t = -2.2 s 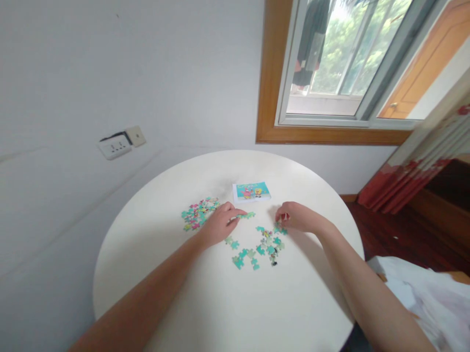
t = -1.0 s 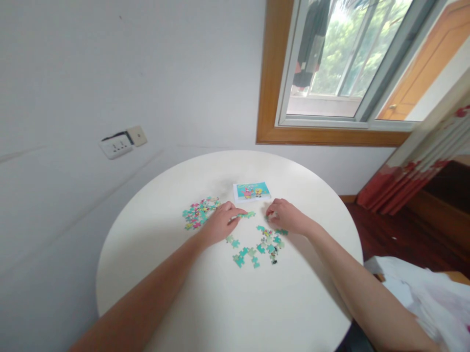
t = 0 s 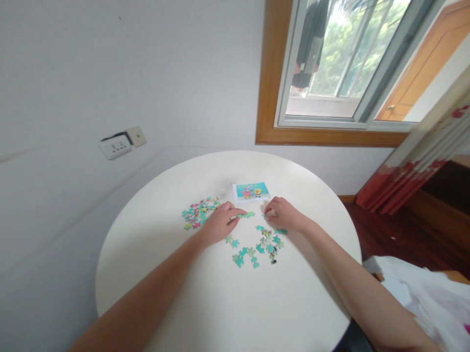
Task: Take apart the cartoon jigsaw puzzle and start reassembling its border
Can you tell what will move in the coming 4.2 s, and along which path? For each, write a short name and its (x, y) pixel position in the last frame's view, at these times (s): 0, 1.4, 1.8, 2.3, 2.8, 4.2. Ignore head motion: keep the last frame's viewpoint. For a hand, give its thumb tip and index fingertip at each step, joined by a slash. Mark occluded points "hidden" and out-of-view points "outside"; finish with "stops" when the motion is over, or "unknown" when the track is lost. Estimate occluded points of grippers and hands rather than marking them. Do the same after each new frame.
light green jigsaw piece: (267, 216) (265, 217) (264, 218) (262, 216) (257, 213) (255, 212)
right hand: (269, 218)/(265, 214) (271, 215)/(264, 215) (267, 221)/(265, 217) (266, 219)/(262, 215) (260, 215)/(257, 212) (270, 212)/(256, 212)

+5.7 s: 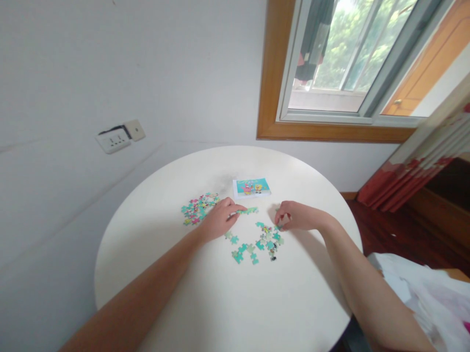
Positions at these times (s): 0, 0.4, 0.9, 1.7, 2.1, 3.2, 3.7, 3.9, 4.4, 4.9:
green and teal jigsaw piece: (278, 227) (278, 225) (265, 213) (261, 209) stops
right hand: (285, 229)/(277, 228) (282, 225)/(278, 225) (273, 213)/(268, 214) (267, 207)/(263, 207) (266, 206)/(261, 204) (269, 208)/(260, 209) (279, 204)/(269, 202) (285, 203)/(276, 202) (288, 211)/(279, 210) (287, 212)/(279, 209)

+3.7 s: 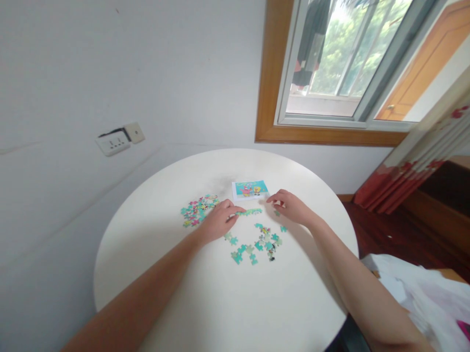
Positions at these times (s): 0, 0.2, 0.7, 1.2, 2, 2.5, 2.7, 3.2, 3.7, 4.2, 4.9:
green and teal jigsaw piece: (277, 213) (277, 213) (278, 212) (277, 212) (276, 213) (266, 210) stops
right hand: (277, 206)/(267, 204) (283, 204)/(275, 204) (286, 212)/(277, 211) (285, 213)/(277, 211) (284, 213)/(277, 212) (272, 210)/(267, 208) (270, 210)/(266, 207) (272, 209)/(264, 205) (267, 210)/(263, 208) stops

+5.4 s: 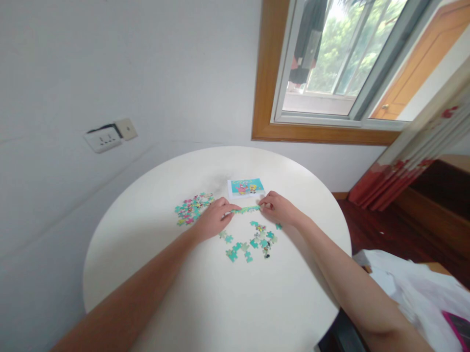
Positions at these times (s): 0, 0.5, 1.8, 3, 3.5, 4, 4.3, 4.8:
teal and green jigsaw piece: (228, 239) (228, 239) (228, 239) (228, 239) (229, 239) (238, 235) (240, 229) (243, 225)
right hand: (263, 209)/(258, 206) (265, 208)/(259, 205) (283, 230)/(276, 226) (277, 217)/(266, 215) (232, 244)/(230, 236) (243, 235)/(239, 232) (245, 231)/(240, 225) (248, 227)/(245, 222)

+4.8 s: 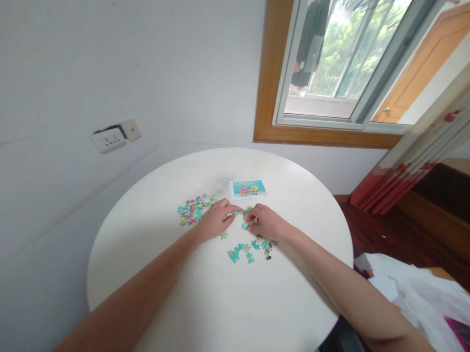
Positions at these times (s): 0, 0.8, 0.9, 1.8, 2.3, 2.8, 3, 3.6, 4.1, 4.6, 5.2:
teal and green jigsaw piece: (245, 226) (248, 223) (248, 222) (251, 224) (264, 207) stops
right hand: (250, 228)/(247, 223) (253, 225)/(249, 223) (253, 224)/(249, 222) (253, 226)/(253, 224) (270, 205)/(269, 206) (268, 206)/(267, 207) (267, 206)/(266, 207) (269, 209)/(265, 207) (268, 207)/(264, 206) (264, 230)/(257, 227) (273, 240)/(265, 243)

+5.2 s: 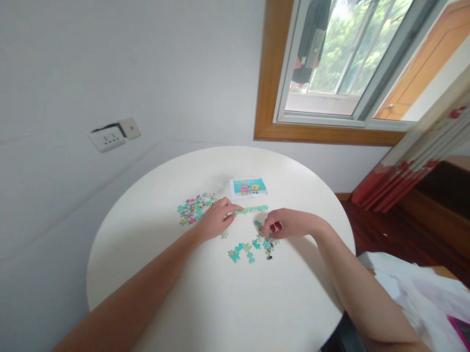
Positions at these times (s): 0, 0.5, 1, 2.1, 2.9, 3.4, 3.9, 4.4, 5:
teal jigsaw piece: (276, 220) (276, 220) (276, 220) (276, 220) (276, 220) (276, 220) (276, 220) (274, 208) (277, 207)
turquoise jigsaw piece: (267, 244) (265, 242) (260, 238) (272, 205) (271, 206) (284, 210) hidden hidden hidden
right hand: (274, 239)/(266, 242) (272, 240)/(267, 242) (266, 239)/(262, 241) (279, 206)/(274, 207) (277, 208)/(272, 206) (291, 213)/(285, 209) (284, 221)/(278, 220) (281, 210)/(278, 208) (280, 208)/(277, 206)

